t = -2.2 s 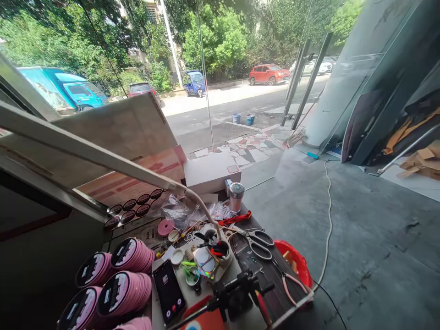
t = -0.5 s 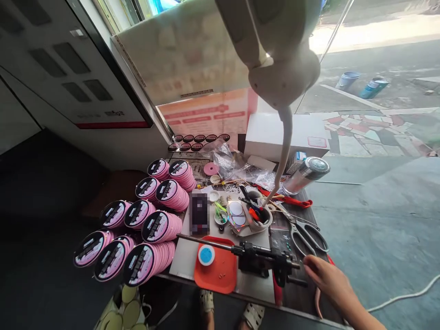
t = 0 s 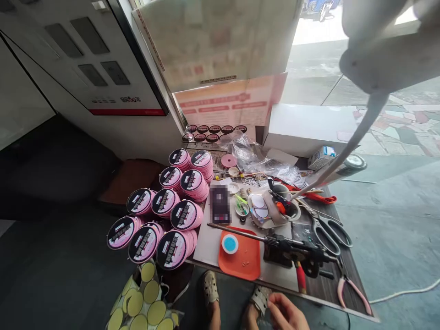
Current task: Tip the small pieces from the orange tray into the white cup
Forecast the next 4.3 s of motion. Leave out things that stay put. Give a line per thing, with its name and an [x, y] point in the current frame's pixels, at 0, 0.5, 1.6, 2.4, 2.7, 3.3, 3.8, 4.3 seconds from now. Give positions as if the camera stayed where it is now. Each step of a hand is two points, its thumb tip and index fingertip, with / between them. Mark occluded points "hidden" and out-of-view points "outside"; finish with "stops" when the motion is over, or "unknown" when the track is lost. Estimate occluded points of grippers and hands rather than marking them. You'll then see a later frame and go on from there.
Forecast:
small white tub with blue contents: [230, 244] [230, 244] [230, 244] [230, 247] [211, 287] [203, 286] [203, 293] [208, 245]

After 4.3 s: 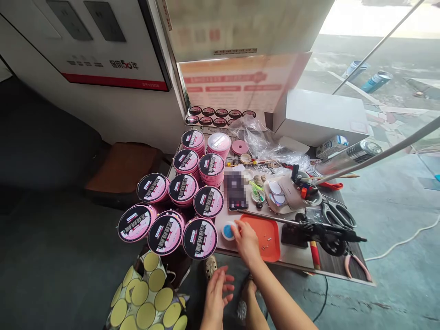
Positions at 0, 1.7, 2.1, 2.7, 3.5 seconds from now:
left hand: [223, 268]/[227, 268] [255, 277]/[254, 274] [257, 260]/[256, 257] [253, 260]/[253, 258] [262, 188]/[259, 183]
right hand: [235, 226]/[234, 223] [267, 246]/[266, 248] [267, 246]/[266, 249] [277, 252]/[278, 251] [280, 251]/[280, 252]

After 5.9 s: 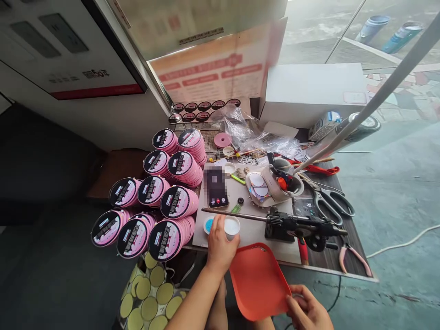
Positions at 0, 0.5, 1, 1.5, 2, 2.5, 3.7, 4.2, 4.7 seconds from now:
orange tray: hidden [248, 255] [246, 255] [263, 286] outside outside [342, 258] stops
white cup: [232, 226] [223, 174] [222, 175] [221, 251] [255, 264] [267, 286] [261, 242] stops
small metal pieces: hidden [253, 228] [253, 229] [258, 248] [264, 276] [266, 287] [262, 243] stops
left hand: [233, 231]/[227, 213] [226, 179]/[220, 164] [224, 181]/[221, 163] [223, 261]/[218, 235] [253, 283]/[257, 253] [272, 305]/[274, 279] outside unknown

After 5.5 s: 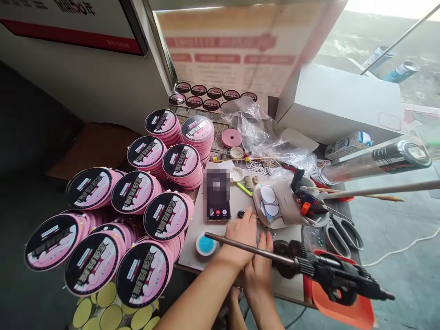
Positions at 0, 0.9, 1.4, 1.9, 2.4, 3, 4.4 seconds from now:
white cup: hidden hidden hidden hidden [255, 270] [243, 303] [249, 299]
small metal pieces: hidden hidden hidden hidden hidden [243, 304] [249, 296]
left hand: [253, 230]/[254, 214] [253, 228]/[256, 223] [257, 227]/[261, 227] [247, 238]/[255, 232] [249, 280]/[253, 254] [234, 321]/[236, 292] [248, 318]/[240, 291]
right hand: [249, 245]/[260, 234] [246, 241]/[258, 230] [251, 241]/[266, 233] [255, 259]/[262, 241] [265, 285]/[267, 264] [253, 267]/[253, 244] [273, 328]/[266, 301]

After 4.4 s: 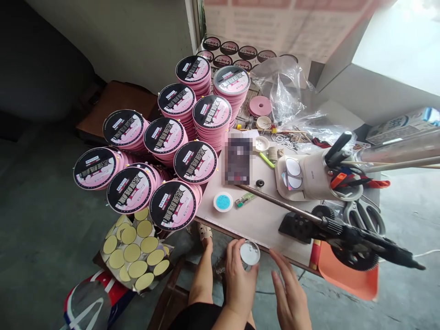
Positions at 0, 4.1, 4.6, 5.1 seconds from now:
white cup: [250, 253] [253, 224] stops
small metal pieces: [250, 251] hidden [253, 219] [253, 219]
left hand: [248, 265]/[244, 244] [267, 189]/[270, 191] [230, 248]/[245, 242] [226, 254]/[242, 240]

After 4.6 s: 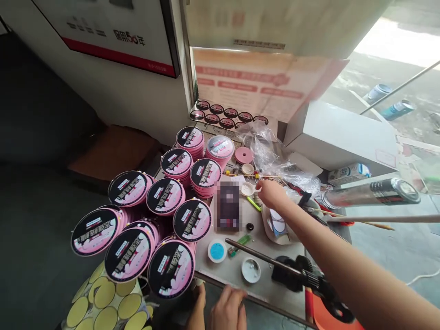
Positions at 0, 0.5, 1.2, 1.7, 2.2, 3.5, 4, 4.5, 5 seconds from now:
white cup: [251, 270] [251, 270] [256, 272] [255, 264] [256, 226] [254, 232] [253, 227] [249, 220] [247, 220]
small metal pieces: [252, 269] [252, 269] [255, 269] [254, 262] [255, 226] [255, 230] [252, 225] [248, 218] [246, 218]
left hand: [232, 308]/[247, 300] [228, 316]/[243, 295] [252, 288]/[247, 261] [251, 274]/[247, 253] [254, 232]/[249, 215] [251, 242]/[251, 223] [248, 235]/[248, 217] [246, 228]/[243, 209] [244, 228]/[241, 211]
right hand: [263, 192]/[257, 190] [265, 186]/[263, 183] [264, 199]/[261, 199] [264, 200]/[260, 199] [258, 214]/[254, 205] [275, 213]/[267, 209] [264, 199]/[262, 202] [258, 206]/[253, 209] [254, 203]/[252, 205]

